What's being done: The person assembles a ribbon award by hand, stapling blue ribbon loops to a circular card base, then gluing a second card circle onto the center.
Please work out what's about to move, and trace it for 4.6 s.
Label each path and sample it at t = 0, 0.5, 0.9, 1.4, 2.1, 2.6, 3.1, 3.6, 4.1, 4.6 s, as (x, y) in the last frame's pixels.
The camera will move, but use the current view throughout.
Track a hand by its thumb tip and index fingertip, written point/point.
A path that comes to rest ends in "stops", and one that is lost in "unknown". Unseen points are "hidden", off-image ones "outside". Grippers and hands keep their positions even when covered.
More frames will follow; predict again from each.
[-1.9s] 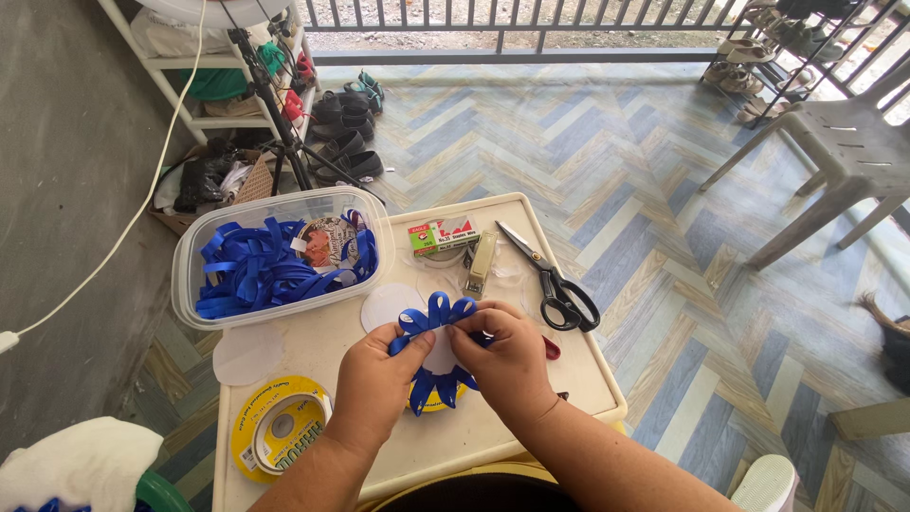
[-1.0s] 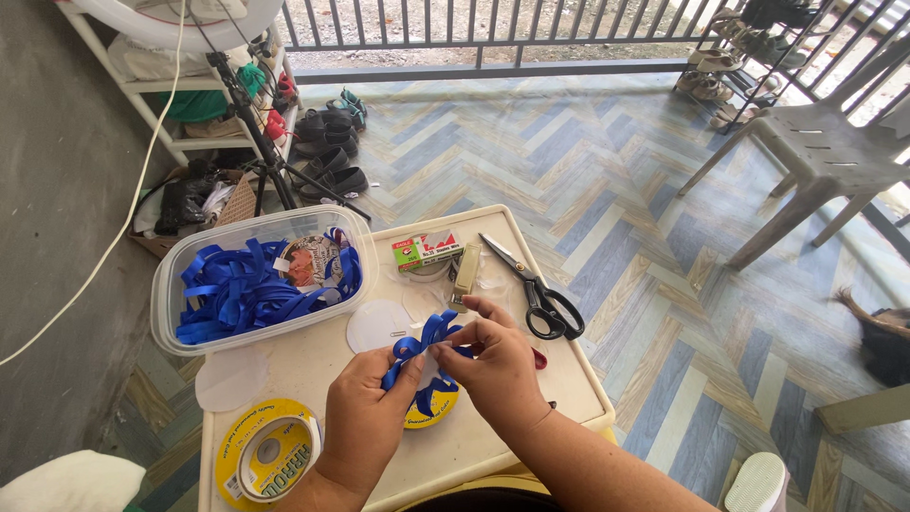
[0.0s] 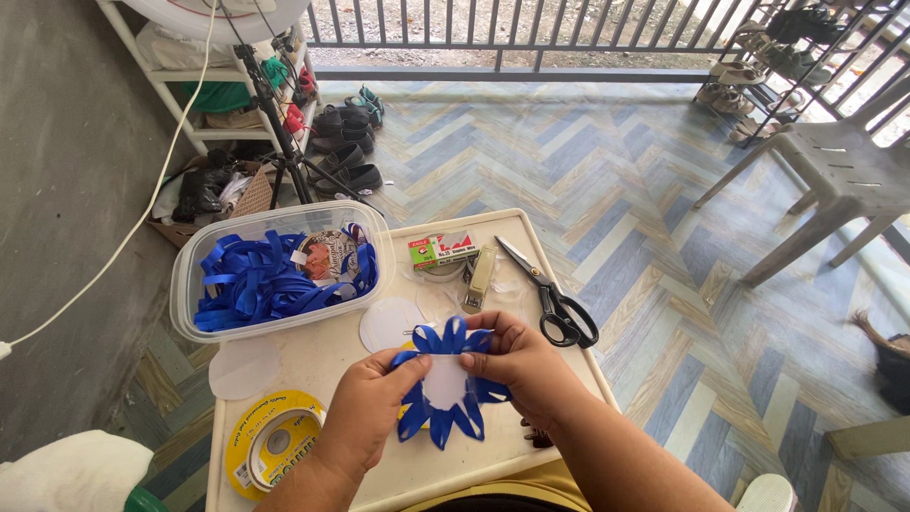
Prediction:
left hand: (424, 360)/(437, 361) (415, 365)/(432, 367) (418, 362)/(433, 362) (445, 373)/(444, 371) stops
right hand: (461, 357)/(460, 325) (476, 357)/(471, 325) (492, 339)/(496, 301) (452, 364)/(450, 364) stops

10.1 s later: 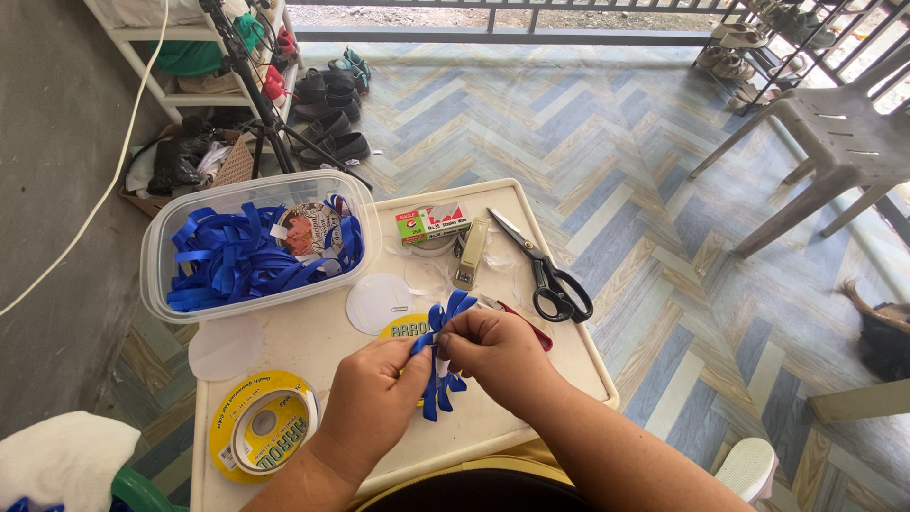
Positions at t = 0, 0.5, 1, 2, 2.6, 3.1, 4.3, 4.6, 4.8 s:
blue ribbon rosette with white card center: (441, 358) (441, 359) (441, 356) (440, 355) (442, 359) (438, 341) (404, 311) (417, 323) (430, 331)
left hand: (424, 353)/(428, 355) (422, 351)/(424, 362) (424, 352)/(428, 363) (423, 351)/(430, 358) (426, 353)/(428, 358) (390, 333)/(411, 340) (397, 344)/(394, 317) (415, 358)/(409, 327) (422, 364)/(417, 326)
right hand: (440, 343)/(438, 344) (436, 346)/(437, 344) (435, 347)/(437, 344) (439, 345)/(436, 341) (445, 346)/(441, 344) (499, 304)/(501, 304) (448, 333)/(449, 303) (461, 317)/(457, 295) (468, 317)/(465, 296)

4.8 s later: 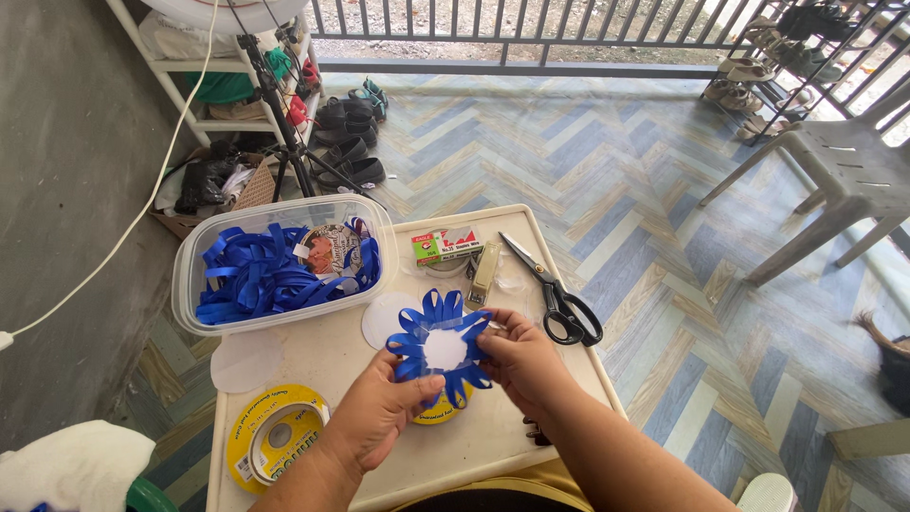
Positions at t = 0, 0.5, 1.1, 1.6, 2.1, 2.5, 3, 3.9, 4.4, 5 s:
blue ribbon rosette with white card center: (444, 348) (446, 407) (429, 381) stops
black-handled scissors: (552, 289) (552, 289) (552, 289) (552, 289) (552, 289) (552, 289) (552, 289) (547, 285) (550, 281) (521, 293)
left hand: (435, 380)/(431, 343) (413, 380)/(422, 354) (390, 374)/(384, 360) (393, 332)/(384, 328) (331, 300)/(326, 305) (308, 316)/(301, 322) (321, 342)/(315, 337) (372, 350)/(360, 358) (395, 345)/(387, 341) (447, 272)/(453, 261)
right hand: (481, 335)/(478, 315) (470, 373)/(457, 336) (541, 313)/(547, 307) (565, 314)/(570, 311) (567, 307)/(571, 306) (567, 296)/(573, 305) (571, 319)/(572, 307) (567, 327)/(571, 304) (559, 322)/(568, 278) (558, 348)/(549, 302)

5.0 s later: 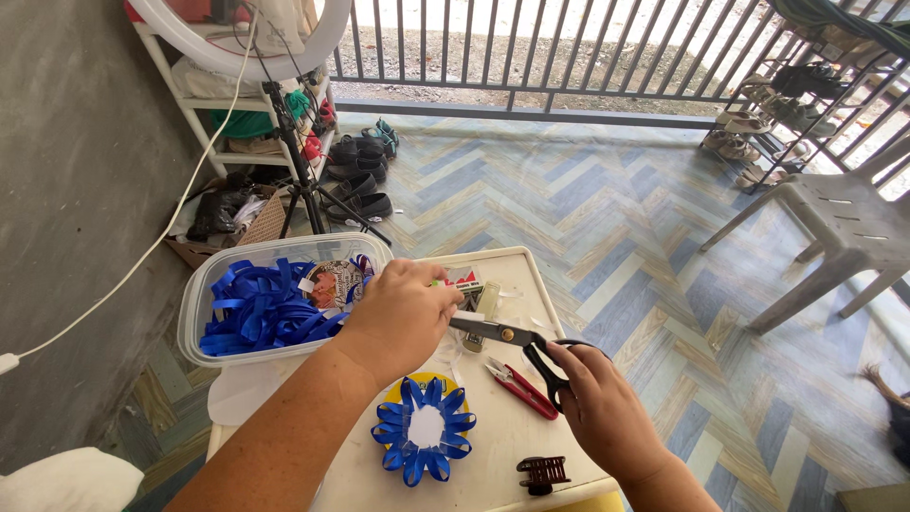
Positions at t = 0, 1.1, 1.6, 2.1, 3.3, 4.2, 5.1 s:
short white tape strip: (462, 286) (456, 343) (459, 374) (439, 388) (428, 392) (431, 390) (439, 392)
left hand: (452, 311)/(458, 301) (424, 360)/(450, 346) (428, 368)/(446, 336) (380, 386)/(392, 378) (391, 408)/(400, 393) (406, 408)/(403, 388) (405, 410)/(425, 400)
right hand: (561, 392)/(552, 345) (513, 342)/(514, 325) (484, 384)/(489, 380) (464, 383)/(471, 385) (453, 385)/(461, 385) (457, 384)/(462, 386) (456, 392)/(465, 388)

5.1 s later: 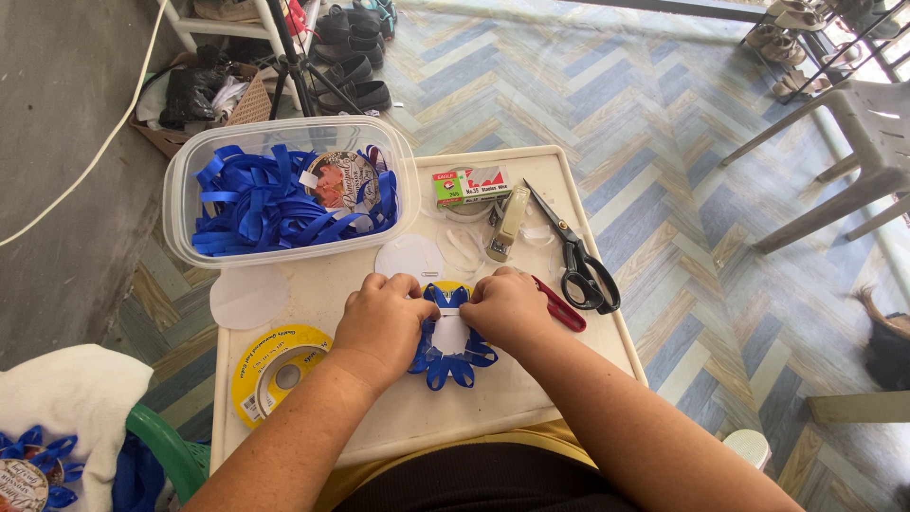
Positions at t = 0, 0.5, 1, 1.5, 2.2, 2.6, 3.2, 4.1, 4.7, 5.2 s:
blue ribbon rosette with white card center: (449, 334) (449, 334) (449, 334) (449, 334) (456, 342) (463, 354) (466, 348) (474, 316) stops
short white tape strip: (449, 311) (452, 308) (456, 310) (446, 312) (444, 316) (457, 327) (457, 314) (475, 285) stops
left hand: (414, 329)/(435, 318) (441, 320)/(435, 309) (436, 320)/(438, 317) (417, 302)/(439, 282) (424, 320)/(417, 318) (447, 325)/(434, 285) (443, 320)/(453, 318) (463, 316)/(464, 307) stops
right hand: (466, 312)/(474, 308) (469, 306)/(478, 302) (472, 312)/(493, 298) (484, 293)/(490, 288) (459, 320)/(464, 256) (466, 330)/(454, 261) (474, 319)/(463, 267) (468, 303)/(468, 302) stops

